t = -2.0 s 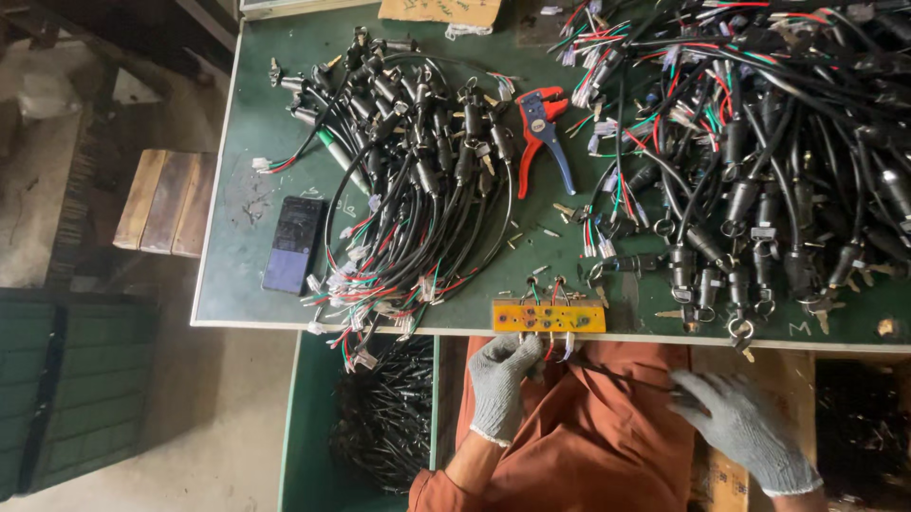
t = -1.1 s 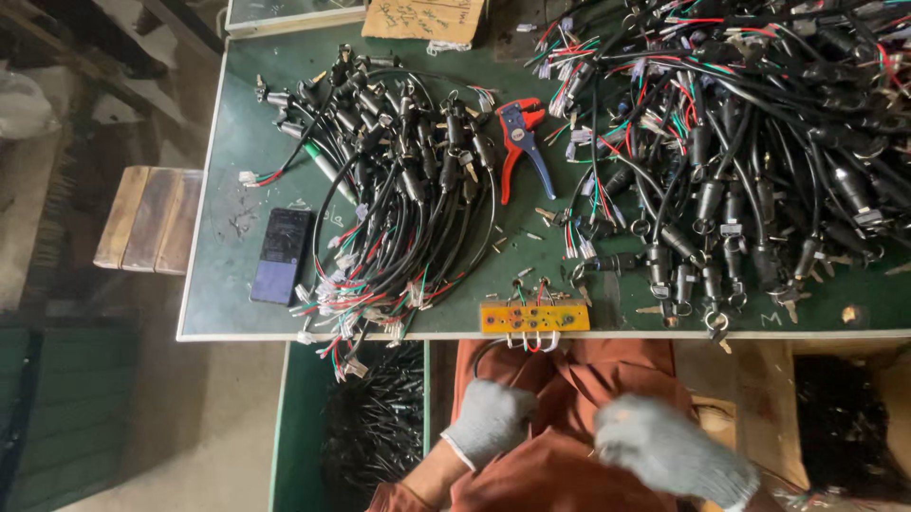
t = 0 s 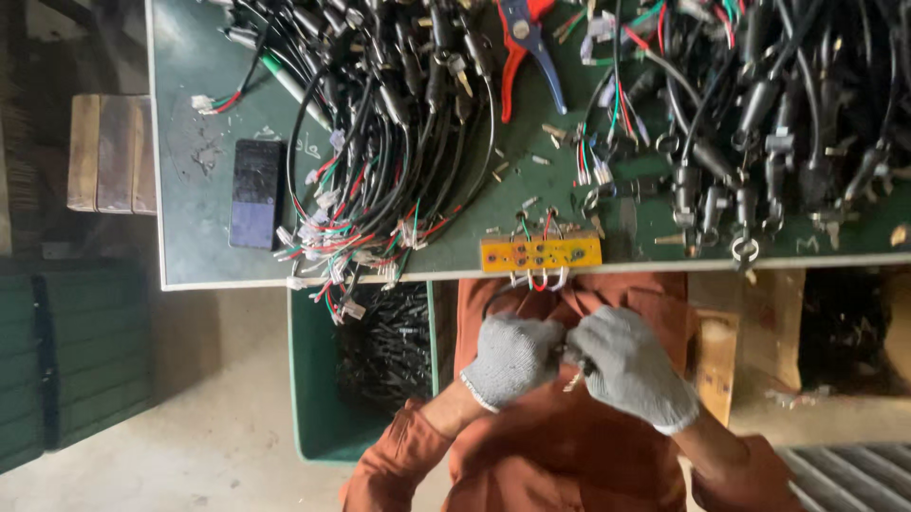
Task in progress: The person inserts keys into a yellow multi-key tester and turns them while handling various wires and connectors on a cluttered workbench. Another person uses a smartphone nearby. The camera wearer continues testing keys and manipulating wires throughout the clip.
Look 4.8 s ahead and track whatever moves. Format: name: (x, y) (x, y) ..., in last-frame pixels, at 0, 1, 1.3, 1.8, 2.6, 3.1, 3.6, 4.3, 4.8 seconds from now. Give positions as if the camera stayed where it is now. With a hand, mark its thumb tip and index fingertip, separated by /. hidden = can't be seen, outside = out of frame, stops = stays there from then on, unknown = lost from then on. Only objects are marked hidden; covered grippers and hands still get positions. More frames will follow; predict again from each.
black ignition switch with cable and keys: (520, 334) (496, 174) stops
left hand: (556, 352)/(553, 343) (376, 237)/(315, 212) (288, 231)/(169, 219) (264, 216)/(182, 199) (247, 210)/(192, 185) (241, 220)/(172, 216) (252, 250)/(192, 232) (251, 301)/(215, 312) (525, 378)/(510, 365)
right hand: (580, 356)/(581, 351) (667, 269)/(665, 254) (657, 263)/(659, 252) (657, 259)/(660, 253) (652, 257)/(653, 252) (650, 256)/(653, 253) (647, 260)/(650, 257) (709, 223)/(706, 213) outside

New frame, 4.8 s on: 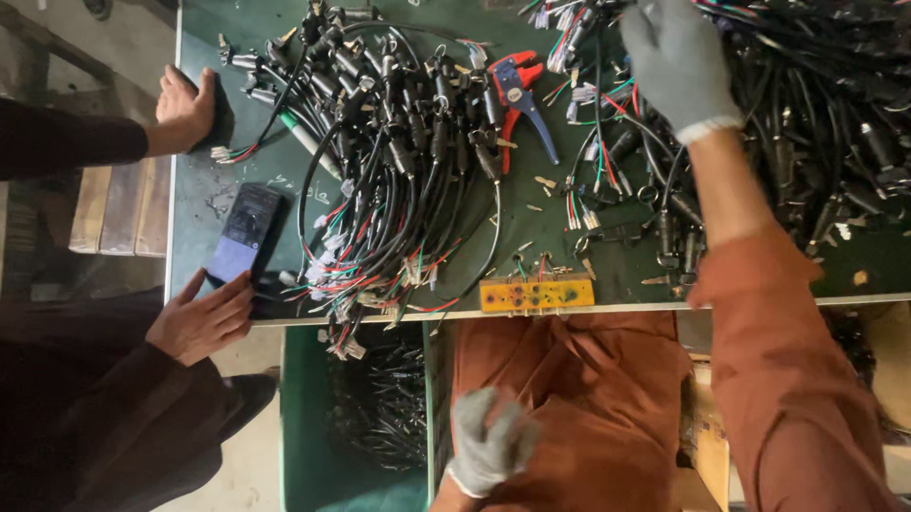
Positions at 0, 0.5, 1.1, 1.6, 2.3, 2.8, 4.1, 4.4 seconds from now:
black ignition switch with cable and keys: hidden hidden (561, 345) (566, 380) (558, 332) (563, 328) (568, 330) (586, 328)
left hand: (530, 420)/(517, 404) (537, 418)/(520, 391) (545, 358)/(540, 321) (534, 399)/(543, 371) (240, 243)/(249, 215) (258, 297)/(270, 283) (233, 240)/(265, 207) (182, 213)/(157, 179)
right hand: (629, 13)/(630, 16) (624, 29)/(643, 29) (541, 367)/(544, 338) (528, 368)/(527, 345) (553, 343)/(547, 341) (563, 341)/(556, 340) (573, 338)/(568, 338) (585, 344)/(582, 343)

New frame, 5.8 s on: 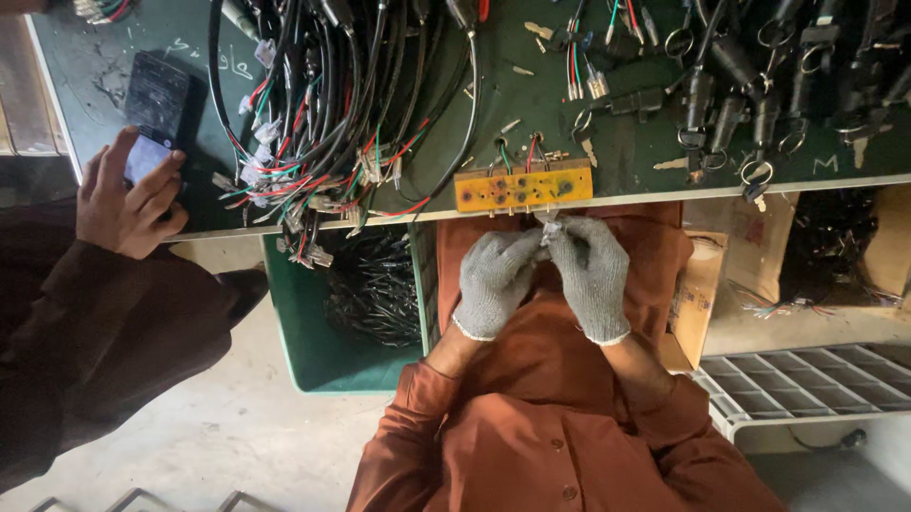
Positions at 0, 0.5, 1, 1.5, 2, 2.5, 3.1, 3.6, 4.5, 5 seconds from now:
black ignition switch with cable and keys: (558, 245) (544, 231) (542, 221) (536, 222) (534, 220) (530, 223) (532, 224) (532, 231) (583, 267) (517, 304)
left hand: (539, 252)/(540, 235) (530, 227)/(525, 229) (531, 219)/(524, 221) (513, 219)/(508, 224) (514, 222)/(506, 229) (490, 221)/(487, 225) (493, 226)/(491, 232) (500, 231)/(496, 234) (509, 229)/(501, 231) (571, 344)/(559, 287)
right hand: (558, 235)/(558, 227) (552, 222)/(556, 222) (553, 207)/(556, 212) (532, 224)/(535, 223) (532, 222)/(534, 220) (512, 227)/(518, 230) (517, 225)/(518, 236) (521, 240)/(522, 229) (657, 279)/(651, 261) (583, 322)/(580, 313)

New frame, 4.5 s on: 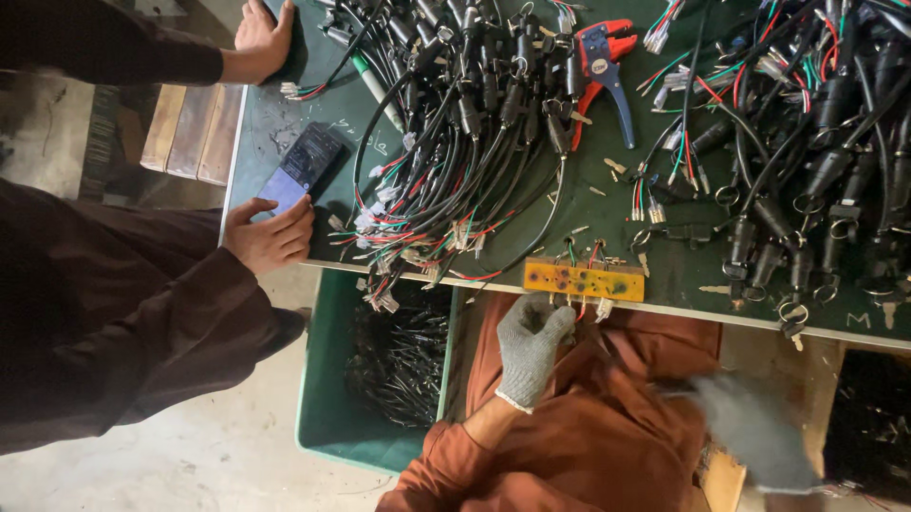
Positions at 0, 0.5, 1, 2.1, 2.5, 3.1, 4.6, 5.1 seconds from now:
black ignition switch with cable and keys: (626, 367) (563, 382) (556, 377) (556, 352) (565, 362) (567, 356) (577, 386) (520, 197)
left hand: (567, 313)/(559, 314) (611, 428)/(609, 368) (603, 412)/(605, 376) (581, 373)/(601, 366) (600, 389)/(603, 374) (599, 377)/(612, 372) (545, 332)/(540, 293) (543, 324)/(550, 283)
right hand: (695, 399)/(690, 381) (621, 416)/(619, 408) (611, 415)/(611, 410) (619, 374)/(625, 362) (617, 395)/(609, 374) (632, 393)/(639, 375) (724, 456)/(705, 418) (802, 120)/(869, 98)

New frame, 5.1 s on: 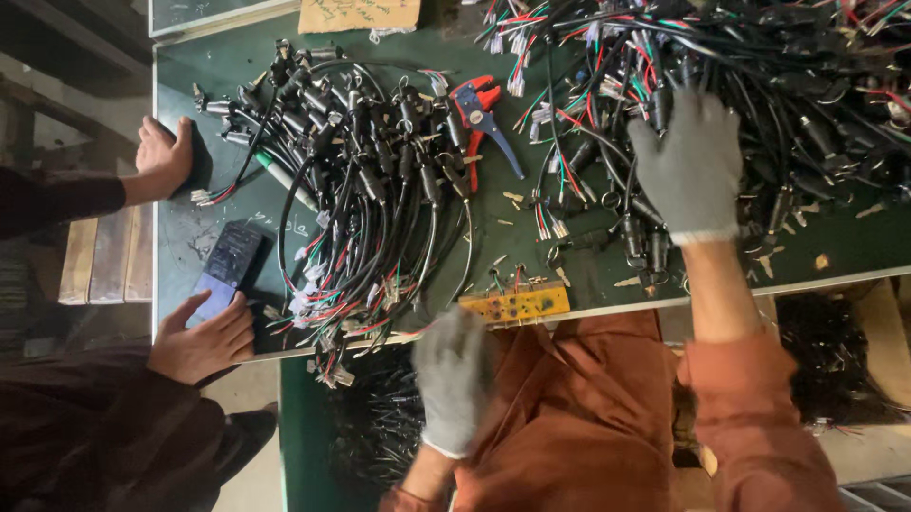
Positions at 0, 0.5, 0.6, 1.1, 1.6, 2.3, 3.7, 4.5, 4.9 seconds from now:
black ignition switch with cable and keys: hidden (622, 174) (550, 354) (557, 346) (555, 361) (545, 352) (538, 350) (537, 344) (529, 350)
left hand: (485, 355)/(477, 316) (533, 384)/(525, 344) (511, 357)/(492, 313) (545, 355)/(546, 342) (526, 347)/(532, 348) (531, 336)/(530, 346) (526, 334)/(530, 344) (530, 331)/(531, 339) (522, 352)/(517, 345)
right hand: (635, 130)/(675, 104) (610, 250)/(614, 239) (547, 351)/(555, 339) (569, 351)/(563, 336) (559, 344)/(552, 354) (546, 327)/(545, 339) (543, 355)/(548, 342) (540, 352)/(545, 338) (527, 348)/(532, 336)

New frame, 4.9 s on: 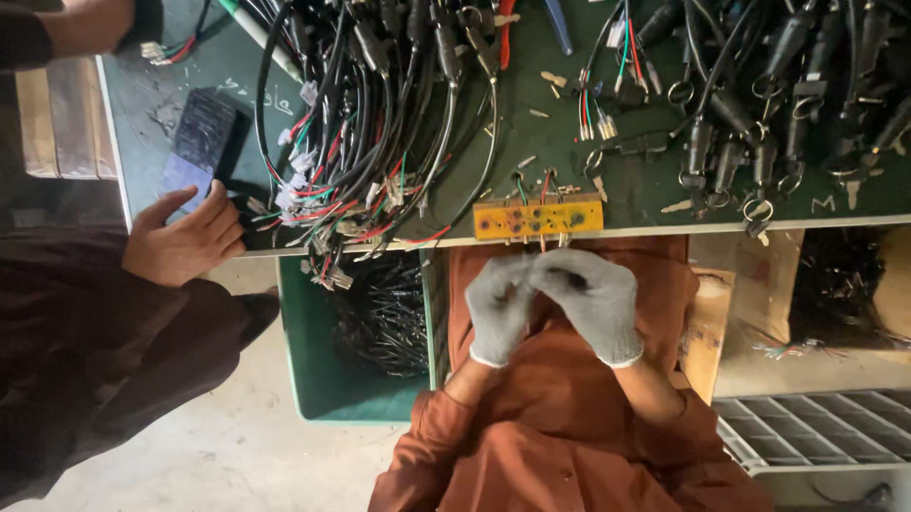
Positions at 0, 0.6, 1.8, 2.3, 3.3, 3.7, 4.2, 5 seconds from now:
black ignition switch with cable and keys: (544, 273) (550, 264) (548, 263) (544, 264) (547, 260) (617, 261) (523, 328) (521, 296)
left hand: (534, 274)/(530, 266) (527, 264)/(515, 275) (526, 258)/(516, 275) (512, 255)/(499, 269) (530, 257)/(519, 257) (530, 256)/(519, 266) (565, 346)/(561, 333) (548, 311)/(548, 307)
right hand: (543, 272)/(550, 260) (541, 259)/(544, 264) (539, 258)/(540, 260) (531, 258)/(534, 264) (521, 260)/(521, 243) (666, 282)/(668, 268) (574, 363)/(581, 365) (584, 320)/(585, 308)

